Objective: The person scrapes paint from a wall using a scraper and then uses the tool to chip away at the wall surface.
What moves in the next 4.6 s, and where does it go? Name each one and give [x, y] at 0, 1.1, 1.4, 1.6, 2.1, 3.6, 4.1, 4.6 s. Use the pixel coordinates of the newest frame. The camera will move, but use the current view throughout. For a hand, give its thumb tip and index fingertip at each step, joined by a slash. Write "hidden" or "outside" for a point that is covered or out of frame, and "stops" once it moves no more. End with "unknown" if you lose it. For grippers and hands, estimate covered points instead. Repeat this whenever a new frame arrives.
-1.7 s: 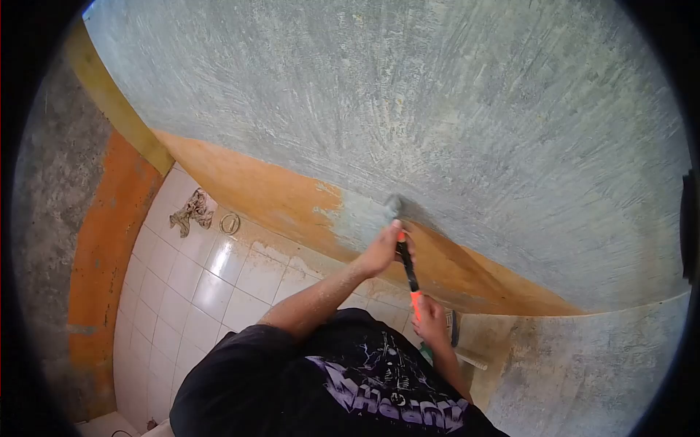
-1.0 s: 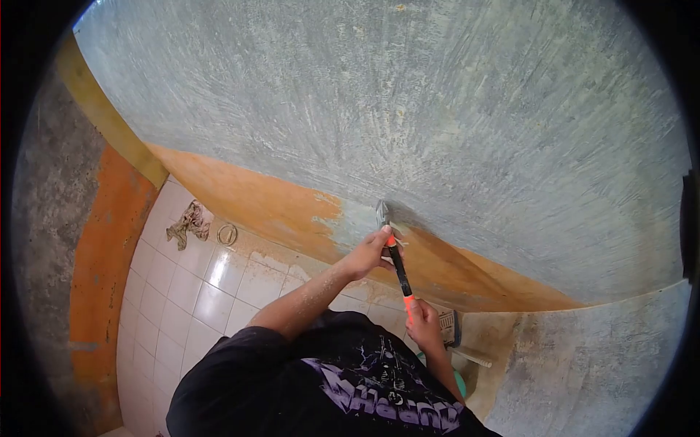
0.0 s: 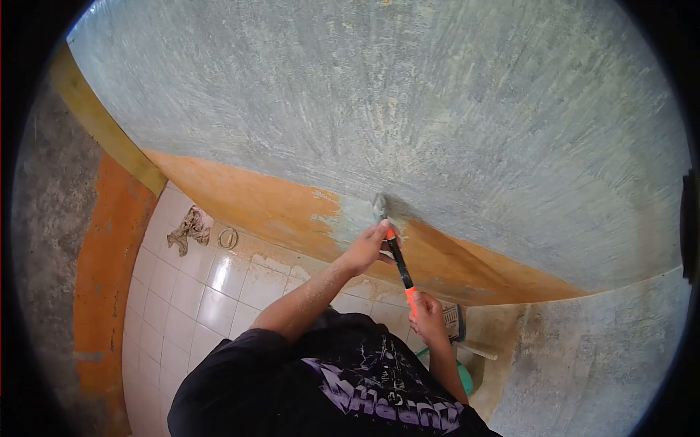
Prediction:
long scraper with black and orange handle: [398, 258] [412, 265] [404, 263] [396, 259] [401, 260] [394, 256] stops
left hand: [386, 220]/[397, 235] [400, 228]/[409, 243] [391, 225]/[402, 240] [383, 223]/[393, 236] [389, 222]/[399, 235] [379, 222]/[391, 237] [373, 220]/[385, 233] [382, 224]/[392, 239]

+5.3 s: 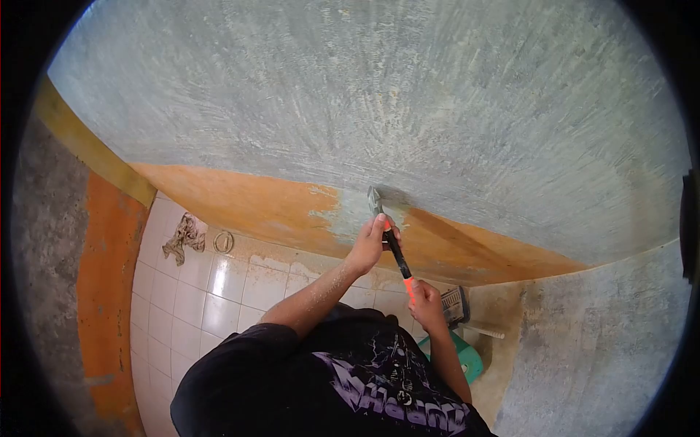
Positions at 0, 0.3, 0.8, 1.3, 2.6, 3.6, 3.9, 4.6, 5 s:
long scraper with black and orange handle: [396, 250] [398, 248] [394, 246] [392, 245] [391, 253] [396, 248] [392, 246] [381, 244] [376, 242]
left hand: [382, 214]/[394, 229] [384, 215]/[395, 229] [380, 213]/[391, 227] [377, 213]/[389, 226] [380, 216]/[391, 228] [384, 216]/[394, 221] [375, 211]/[385, 217] [366, 210]/[379, 217] [360, 208]/[372, 215]
right hand: [416, 282]/[410, 296] [419, 281]/[413, 296] [415, 277]/[409, 293] [416, 278]/[410, 294] [403, 296]/[399, 296] [411, 285]/[405, 289] [409, 283]/[403, 288] [400, 281]/[395, 288] [395, 279]/[389, 286]

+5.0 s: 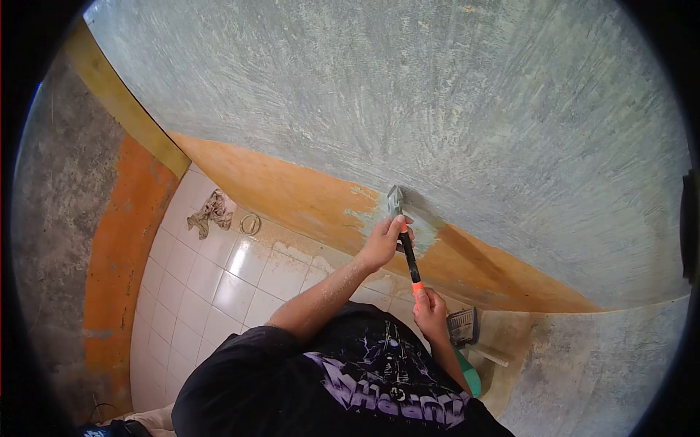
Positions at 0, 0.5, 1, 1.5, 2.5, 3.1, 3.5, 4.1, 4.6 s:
long scraper with black and orange handle: [409, 251] [402, 245] [424, 257] [425, 254] [385, 236] [412, 253] [408, 249] [401, 245] [398, 247]
left hand: [400, 215]/[410, 224] [391, 210]/[401, 218] [415, 222]/[423, 231] [414, 222]/[423, 230] [369, 200]/[381, 211] [406, 218]/[412, 227] [399, 216]/[407, 223] [389, 210]/[398, 217] [389, 211]/[398, 220]
right hand: [420, 290]/[413, 296] [417, 284]/[410, 291] [438, 296]/[430, 303] [440, 290]/[434, 297] [403, 271]/[400, 279] [424, 291]/[417, 299] [422, 286]/[417, 293] [415, 283]/[411, 289] [412, 287]/[408, 292]

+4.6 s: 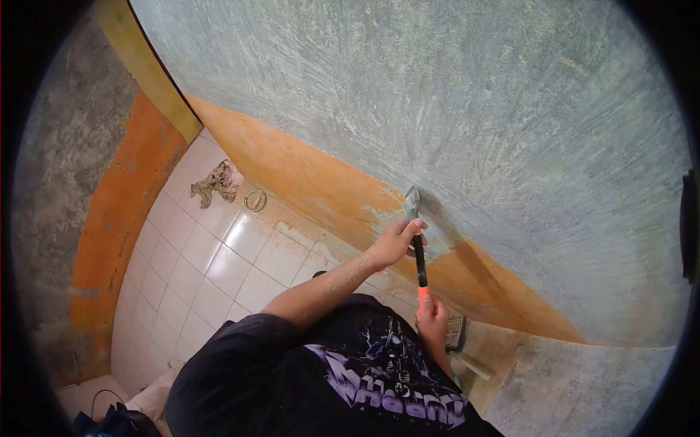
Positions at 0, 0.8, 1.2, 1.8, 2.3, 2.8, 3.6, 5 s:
long scraper with black and orange handle: [420, 256] [417, 255] [403, 246] [387, 236] [380, 236] [378, 234] [362, 220] [354, 216]
left hand: [419, 220]/[424, 229] [413, 217]/[420, 228] [400, 208]/[407, 218] [382, 198]/[390, 210] [379, 197]/[387, 208] [375, 196]/[386, 202] [354, 179]/[365, 187] [349, 177]/[361, 187]
right hand: [426, 297]/[420, 301] [421, 294]/[415, 298] [410, 287]/[405, 292] [394, 279]/[389, 286] [385, 278]/[378, 284] [387, 272]/[380, 279] [373, 258]/[368, 265] [362, 257]/[359, 262]

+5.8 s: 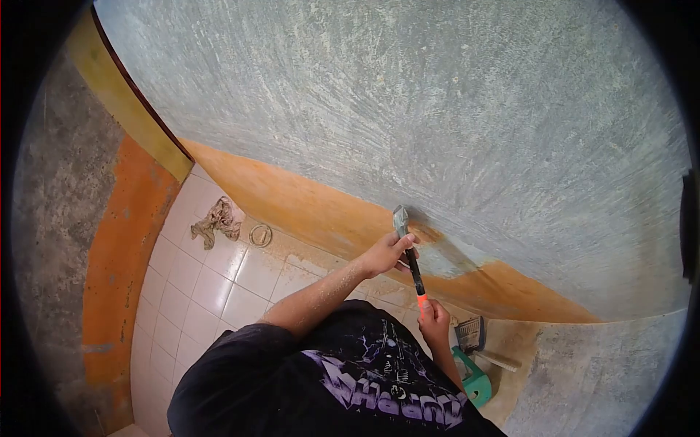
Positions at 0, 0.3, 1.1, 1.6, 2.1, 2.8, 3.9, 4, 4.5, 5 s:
long scraper with black and orange handle: [415, 268] [413, 267] [404, 265] [399, 264] [398, 263] [370, 249] [313, 229] [317, 236] [384, 312] [436, 347]
left hand: [412, 235]/[417, 243] [411, 236]/[415, 244] [404, 231]/[408, 239] [397, 231]/[401, 239] [390, 226]/[396, 235] [361, 212]/[369, 222] [301, 191]/[315, 201] [304, 198]/[318, 210] [379, 276]/[390, 286] [442, 321]/[444, 327]
right hand: [427, 303]/[422, 307] [427, 303]/[422, 308] [415, 300]/[410, 307] [410, 301]/[406, 310] [409, 295]/[407, 301] [385, 285]/[382, 292] [321, 265]/[324, 269] [322, 275]/[326, 277] [384, 345]/[384, 343] [433, 374]/[430, 371]

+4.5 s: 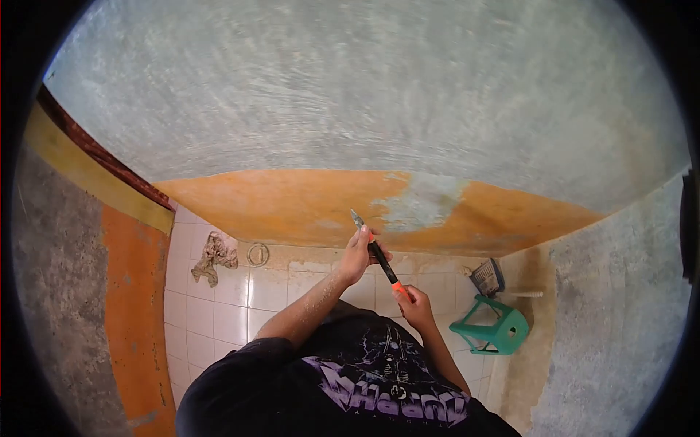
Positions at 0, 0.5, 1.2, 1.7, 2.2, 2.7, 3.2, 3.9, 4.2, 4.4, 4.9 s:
long scraper with black and orange handle: [382, 260] [446, 280] [498, 249] [518, 239] [491, 232] [492, 226] [496, 226] [502, 225] [496, 227] stops
left hand: [364, 226]/[378, 234] [440, 251]/[445, 258] [494, 214]/[504, 218] [527, 207]/[528, 216] [508, 199]/[509, 212] [512, 196]/[508, 210] stops
right hand: [395, 293]/[396, 293] [454, 309]/[451, 308] [498, 277]/[493, 277] [508, 269]/[504, 273] [479, 259]/[469, 254] [478, 250]/[468, 243] [485, 251]/[473, 246] [493, 249]/[480, 243] [486, 250]/[473, 245] stops

